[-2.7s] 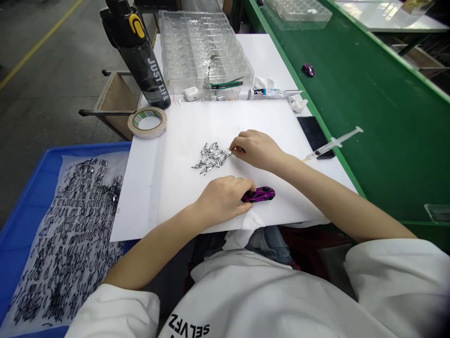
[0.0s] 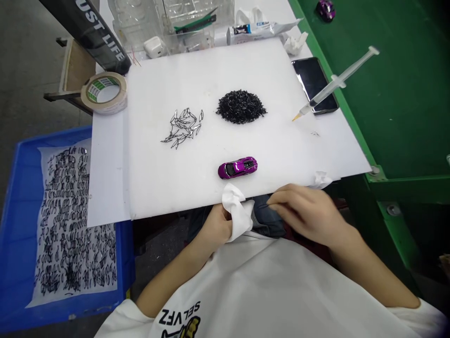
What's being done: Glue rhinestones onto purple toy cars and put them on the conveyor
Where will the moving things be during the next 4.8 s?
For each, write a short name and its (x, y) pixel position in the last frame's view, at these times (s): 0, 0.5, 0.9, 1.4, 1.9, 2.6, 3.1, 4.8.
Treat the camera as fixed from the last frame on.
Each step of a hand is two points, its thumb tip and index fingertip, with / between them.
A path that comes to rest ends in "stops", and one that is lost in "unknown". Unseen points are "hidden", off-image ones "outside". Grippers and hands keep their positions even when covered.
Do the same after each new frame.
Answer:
white wiping cloth: (238, 210) (230, 199) stops
small black-edged clear window piece: (263, 206) (253, 161) (233, 155) (233, 154) hidden hidden hidden hidden
left hand: (252, 217)/(248, 215) (223, 180)/(227, 164) (223, 165)/(225, 151) (222, 162)/(226, 160) (223, 165)/(230, 163) (227, 174)/(229, 160) (224, 176)/(230, 158) unknown
right hand: (275, 205)/(273, 206) (264, 160)/(260, 160) (244, 151)/(242, 154) (250, 147)/(239, 150) (256, 146)/(240, 153) (245, 169)/(236, 158) (244, 171)/(237, 157) unknown

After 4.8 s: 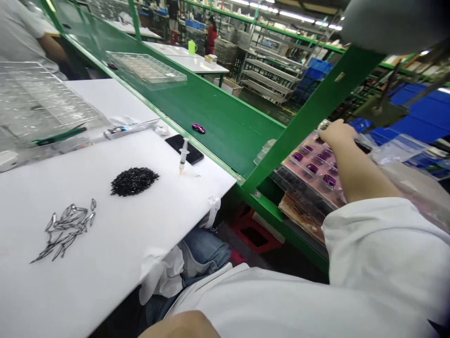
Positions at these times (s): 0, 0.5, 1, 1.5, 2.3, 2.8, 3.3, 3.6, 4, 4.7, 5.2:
purple toy car: (199, 129) (199, 129) (199, 129) (204, 137) (146, 233) (143, 227) stops
glue syringe: (184, 155) (184, 155) (184, 155) (184, 155) (184, 155) (123, 183) (145, 197) (144, 197) (146, 196) (143, 179) (148, 204)

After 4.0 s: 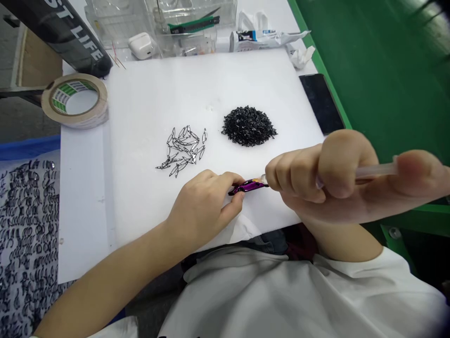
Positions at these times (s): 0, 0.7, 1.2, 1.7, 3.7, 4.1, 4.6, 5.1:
purple toy car: (247, 186) (250, 185) (247, 186) (248, 187) (254, 199) (254, 199) (252, 192) (251, 187)
glue syringe: (327, 175) (364, 143) (329, 193) (327, 194) (358, 109) stops
tiny black plastic part: hidden hidden hidden hidden (271, 133) (271, 135) (274, 177) (248, 194)

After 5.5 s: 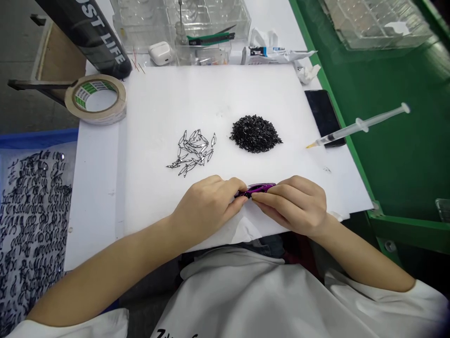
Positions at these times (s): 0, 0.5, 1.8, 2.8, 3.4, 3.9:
purple toy car: (256, 190) (256, 190) (257, 200) stops
white wiping cloth: (247, 226) (247, 226) (247, 226) (238, 258) (251, 254) (252, 248)
small black-edged clear window piece: hidden hidden (214, 139) (260, 267) (266, 260) (307, 240)
left hand: (244, 196)/(243, 192) (243, 196)/(244, 192) (243, 232)/(250, 206) (240, 248)/(246, 257) (266, 263)/(261, 257) (252, 262)/(256, 261)
right hand: (256, 196)/(255, 198) (257, 195)/(255, 197) (219, 138)/(219, 131) (280, 271)/(263, 275) (274, 263)/(269, 263) (316, 241)/(316, 247)

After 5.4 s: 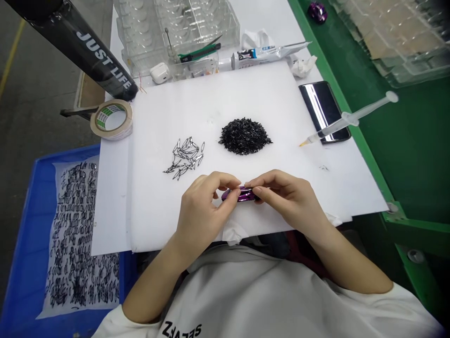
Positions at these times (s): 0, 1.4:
left hand: (234, 190)/(237, 189) (232, 204)/(238, 192)

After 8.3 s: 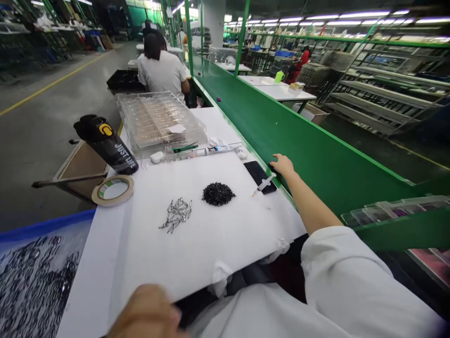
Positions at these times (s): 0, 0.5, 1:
purple toy car: (274, 161) (290, 162) (217, 237)
right hand: (270, 159)/(273, 157) (284, 166)/(289, 147) (253, 204)/(248, 202)

